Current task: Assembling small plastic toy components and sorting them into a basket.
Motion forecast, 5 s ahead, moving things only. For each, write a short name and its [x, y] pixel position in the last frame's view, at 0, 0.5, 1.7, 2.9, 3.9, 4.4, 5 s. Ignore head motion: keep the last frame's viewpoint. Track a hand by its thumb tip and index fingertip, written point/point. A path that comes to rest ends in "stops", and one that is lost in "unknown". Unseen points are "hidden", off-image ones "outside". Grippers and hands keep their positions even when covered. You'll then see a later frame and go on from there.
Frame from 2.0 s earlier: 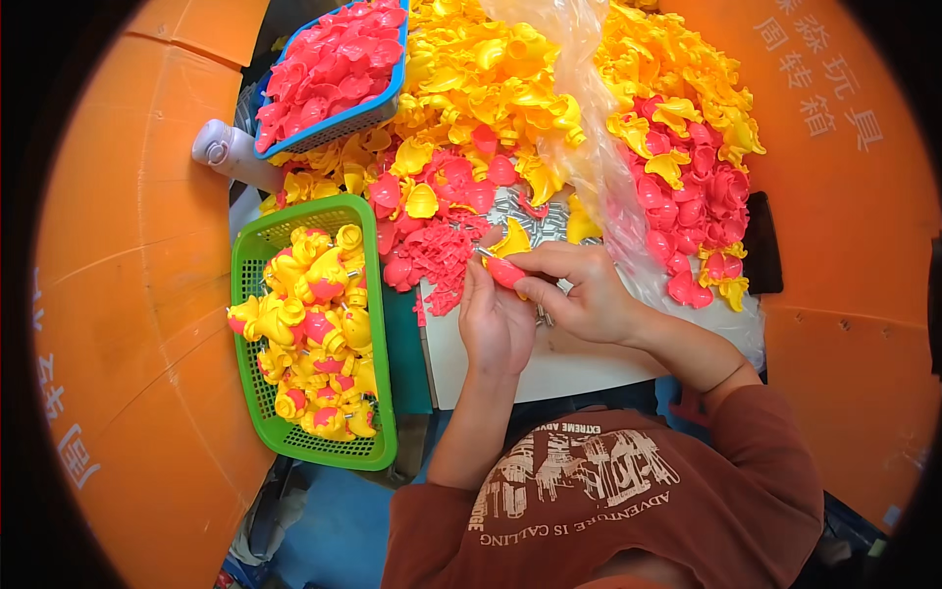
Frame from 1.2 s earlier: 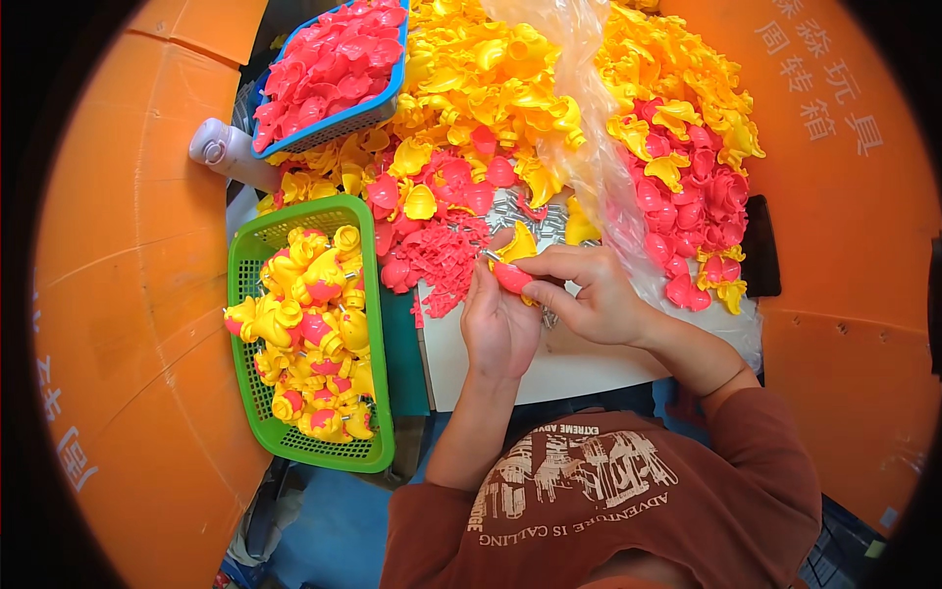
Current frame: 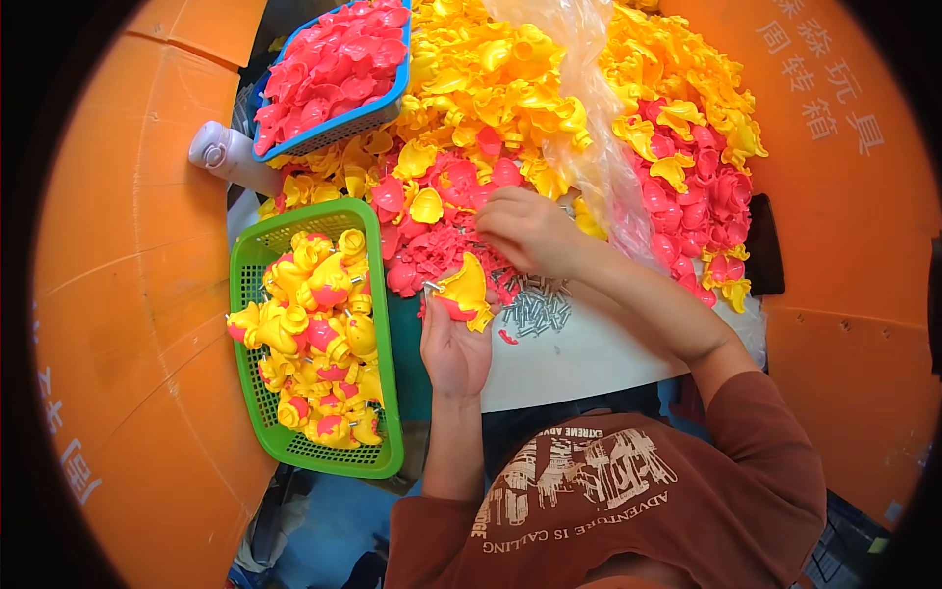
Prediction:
yellow toy body shell with metal pin: [467, 287] [521, 299] [525, 303] [454, 285] [523, 248] [529, 266] [533, 268]
pink toy belly piece: [455, 309] [506, 308] [509, 309] [440, 304] [510, 268] [525, 281] [528, 280]
small pink toy spine strip: hidden hidden [524, 277] [443, 266] hidden hidden hidden
yellow toy shell half: [545, 177] [545, 177] [545, 177] [535, 143] [567, 219] [566, 271] [567, 277]
left hand: [426, 296]/[455, 268] [484, 296]/[507, 259] [481, 288]/[517, 263] [409, 291]/[439, 262] [479, 250]/[509, 220] [494, 258]/[526, 228] [493, 259]/[521, 226]
right hand: [493, 248]/[483, 234] [533, 286]/[519, 269] [536, 283]/[533, 267] [522, 188]/[523, 172] [558, 241]/[562, 198] [560, 311]/[539, 241] [565, 321]/[547, 245]

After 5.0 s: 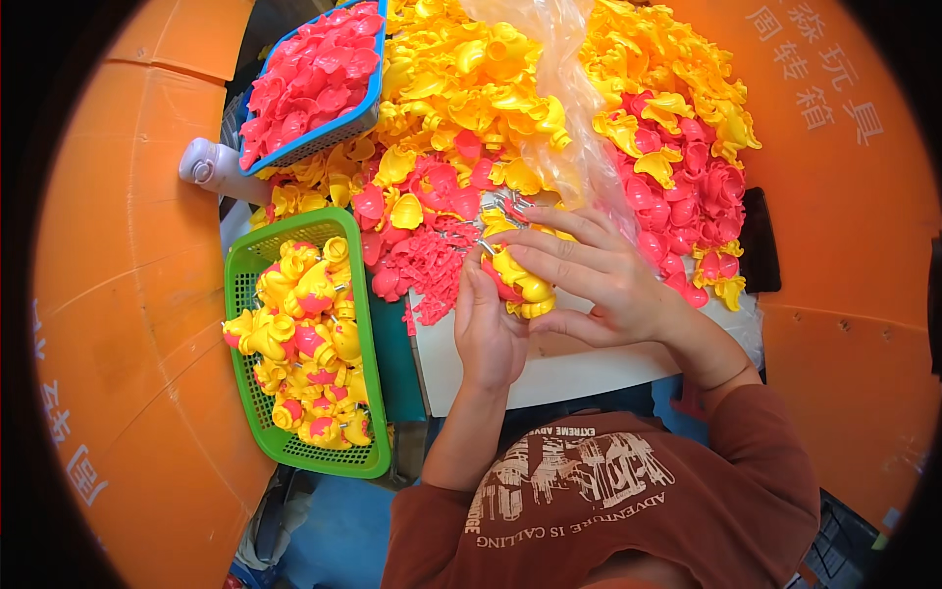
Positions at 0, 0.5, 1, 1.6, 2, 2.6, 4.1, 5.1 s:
yellow toy body shell with metal pin: [506, 274] [500, 273] [504, 275] [498, 278] [502, 279] [526, 290] [492, 260] [267, 301]
pink toy belly piece: [502, 286] [502, 291] [502, 291] [498, 292] [501, 294] [497, 307] hidden hidden
small pink toy spine strip: hidden hidden hidden hidden hidden [526, 264] [496, 246] hidden
yellow toy shell half: [531, 286] [524, 289] [528, 288] [524, 289] [526, 292] [548, 262] [515, 237] hidden
yellow toy shell half: [617, 130] [617, 130] [617, 130] [617, 130] [617, 130] [617, 130] [617, 130] [586, 143]
left hand: [467, 265]/[497, 230] [467, 270]/[497, 234] [461, 268]/[498, 235] [451, 275]/[497, 236] [432, 278]/[496, 233] [538, 299]/[513, 257] [490, 273]/[476, 250] [442, 272]/[410, 239]
right hand: [540, 326]/[517, 251] [526, 325]/[508, 253] [538, 327]/[510, 255] [532, 328]/[501, 258] [536, 332]/[505, 257] [551, 314]/[536, 229] [516, 243]/[506, 236] [593, 177]/[594, 164]

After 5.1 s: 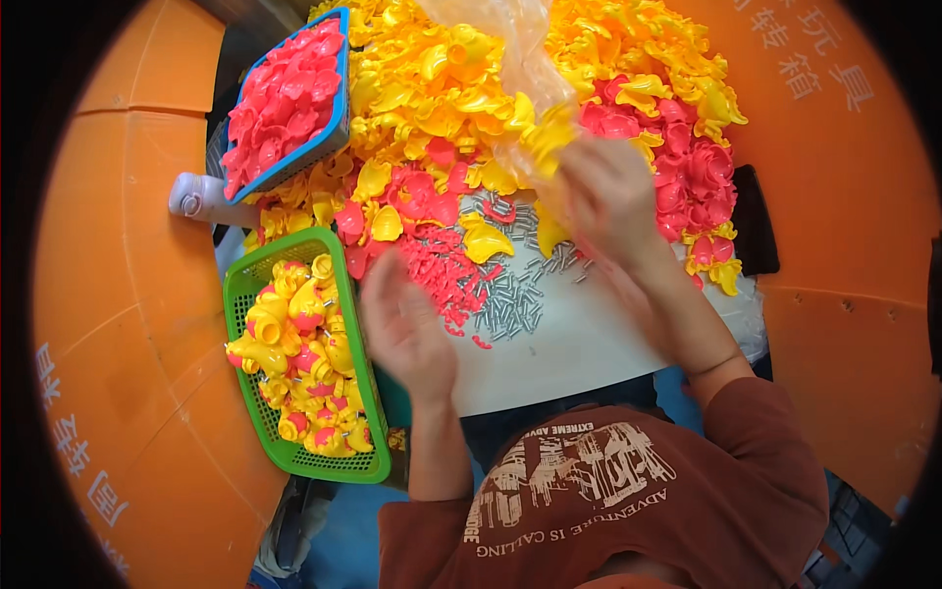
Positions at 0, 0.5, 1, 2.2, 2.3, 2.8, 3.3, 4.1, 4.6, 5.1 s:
yellow toy shell half: [549, 140] [456, 279] [481, 288] [452, 319] [439, 310] [439, 303] [469, 305] [491, 252] [442, 298] [412, 309]
small metal pin: hidden hidden [492, 279] [436, 302] [419, 301] [419, 292] [449, 281] [424, 285] [410, 287] [385, 305]
left hand: [418, 284]/[386, 254] [461, 275]/[452, 257] [495, 280]/[492, 265] [454, 308]/[447, 295] [444, 308]/[436, 296] [444, 300]/[433, 289] [476, 286]/[472, 273] [432, 279]/[423, 258] [407, 287]/[436, 268] [374, 310]/[400, 284]
right hand: [565, 173]/[565, 160] [535, 273]/[524, 266] [507, 281]/[500, 272] [434, 288]/[432, 275] [432, 267]/[426, 254] [456, 275]/[445, 261] [490, 296]/[473, 272] [506, 231]/[495, 212] [492, 263]/[485, 242] [496, 245]/[492, 238]

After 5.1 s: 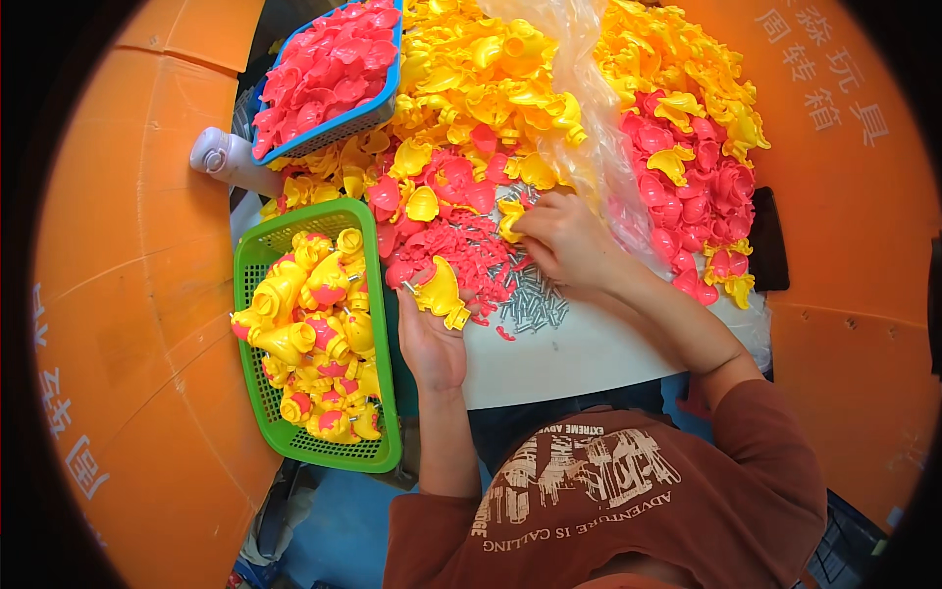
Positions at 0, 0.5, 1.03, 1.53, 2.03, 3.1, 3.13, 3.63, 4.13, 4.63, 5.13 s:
yellow toy shell half: [442, 292] [465, 281] [472, 249] [509, 243] [511, 248] [522, 257] [522, 257] [492, 268] [471, 262] [524, 268] [527, 272]
small metal pin: [409, 287] [434, 275] [447, 246] [481, 246] [480, 250] [497, 256] [497, 256] [457, 263] [442, 254] [474, 247] [516, 238]
small pink toy spine strip: hidden hidden [460, 233] [497, 234] [497, 238] hidden hidden hidden hidden hidden hidden
pink toy belly piece: [497, 168] [504, 205] [513, 263] [517, 263] [510, 271] [514, 285] [515, 285] [481, 289] [460, 279] [513, 271] [521, 280]
yellow toy shell half: [511, 219] [519, 231] [519, 231] hidden hidden hidden hidden [524, 224] [523, 241] [543, 245] [552, 288]
left hand: [398, 291]/[427, 267] [424, 279]/[457, 254] [487, 248]/[474, 224] [455, 250]/[494, 216] [455, 255]/[501, 218] [472, 254]/[518, 224] [472, 254]/[520, 224] [442, 274]/[490, 243] [428, 264]/[463, 240] [482, 248]/[530, 230] [485, 250]/[529, 230]
right hand: [527, 238]/[524, 230] [487, 186]/[489, 183] [538, 265]/[530, 251] [538, 278]/[538, 270] [531, 284]/[532, 275] [534, 302]/[543, 287] [535, 302]/[543, 288] [530, 264]/[532, 240] [538, 250]/[522, 230] [554, 278]/[539, 220] [569, 319]/[548, 255]

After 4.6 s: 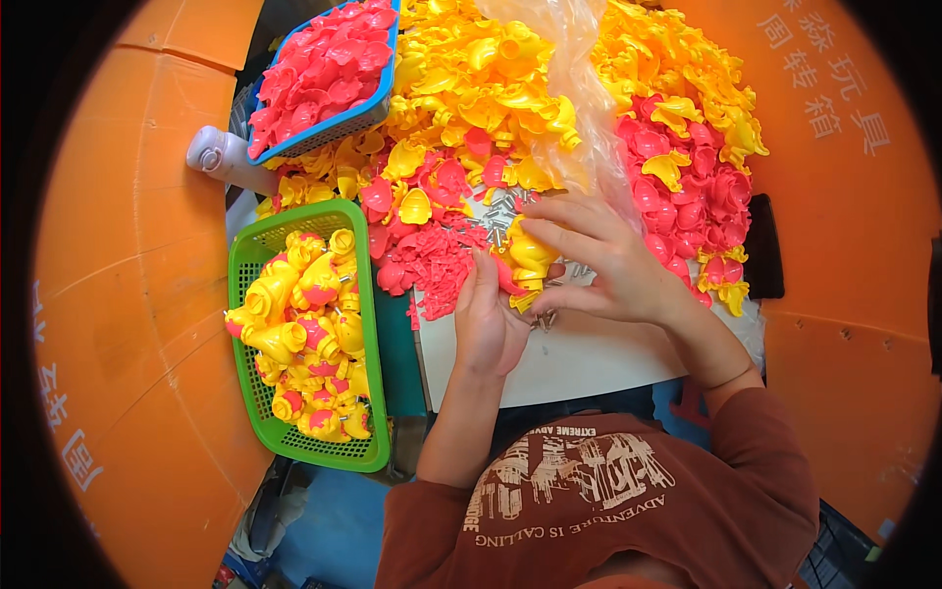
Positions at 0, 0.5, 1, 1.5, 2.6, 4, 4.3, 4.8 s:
yellow toy shell half: [514, 272] [516, 277] [520, 281] [517, 296] [533, 288] [537, 299] [539, 295] [555, 277]
small metal pin: [465, 250] [505, 243] [510, 249] [507, 267] [512, 273] [511, 296] [512, 283] [536, 271]
small pink toy spine strip: hidden hidden hidden hidden [544, 265] [548, 283] [549, 275] [556, 251]
pink toy belly piece: [502, 275] [507, 285] [516, 299] hidden hidden hidden hidden hidden
yellow toy shell half: [531, 250] [540, 293] [543, 303] [542, 320] [541, 256] [536, 272] [540, 266] [545, 251]
left hand: [472, 251]/[521, 234] [475, 254]/[520, 234] [470, 270]/[516, 238] [517, 312]/[519, 252] [541, 304]/[518, 246] [525, 325]/[520, 245] [537, 315]/[526, 250] [557, 297]/[530, 245]
right hand: [544, 282]/[529, 225] [557, 324]/[535, 261] [555, 328]/[537, 277] [555, 334]/[539, 297] [563, 277]/[539, 245] [569, 286]/[551, 261] [569, 280]/[553, 258] [576, 260]/[544, 239]

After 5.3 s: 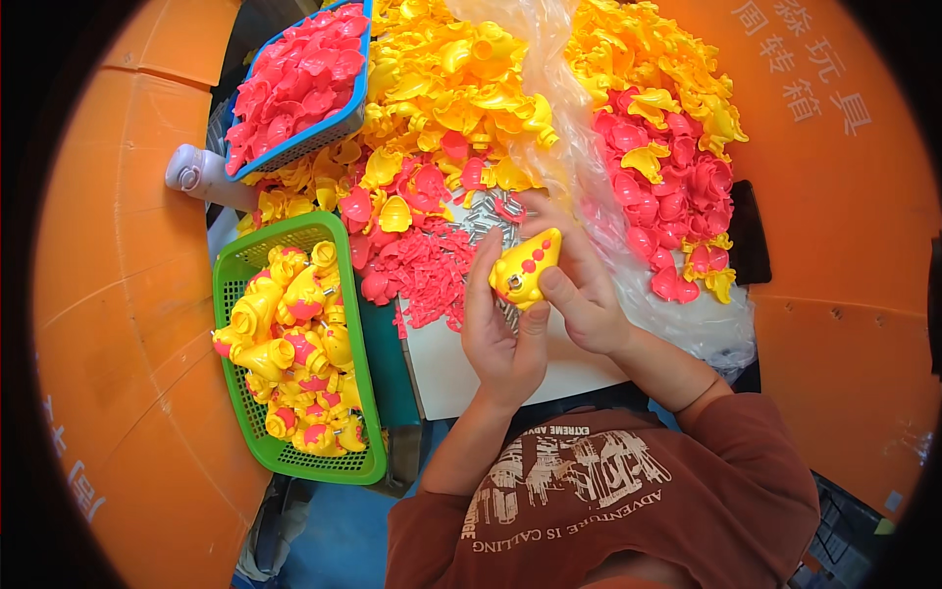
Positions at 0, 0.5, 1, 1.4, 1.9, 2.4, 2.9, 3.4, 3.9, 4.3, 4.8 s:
yellow toy shell half: [528, 275] [535, 311] [539, 286] [544, 297] [539, 297] [525, 298] [542, 302] [544, 304] [542, 309] [544, 289] [535, 282]
small metal pin: [514, 283] [558, 298] [522, 239] [521, 254] [518, 253] [529, 264] [541, 276] [568, 265] [578, 272] [578, 244] hidden
pink toy belly piece: hidden [526, 321] [524, 281] [528, 298] [524, 298] [503, 303] [528, 311] [540, 304] [541, 310] [545, 283] [539, 272]
left hand: [545, 301]/[497, 244] [563, 321]/[515, 260] [519, 284]/[513, 248] [519, 297]/[512, 251] [510, 291]/[517, 253] [536, 315]/[514, 258] [568, 329]/[533, 264] [575, 325]/[521, 266] [572, 345]/[511, 287] [572, 329]/[516, 269] [547, 311]/[515, 267]
right hand: [556, 267]/[537, 217] [552, 320]/[529, 300] [544, 282]/[521, 246] [553, 319]/[519, 268] [555, 336]/[513, 267] [534, 345]/[504, 272] [556, 313]/[520, 281] [568, 292]/[535, 273] [579, 299]/[545, 275] [578, 253]/[539, 246] [579, 253]/[556, 244]

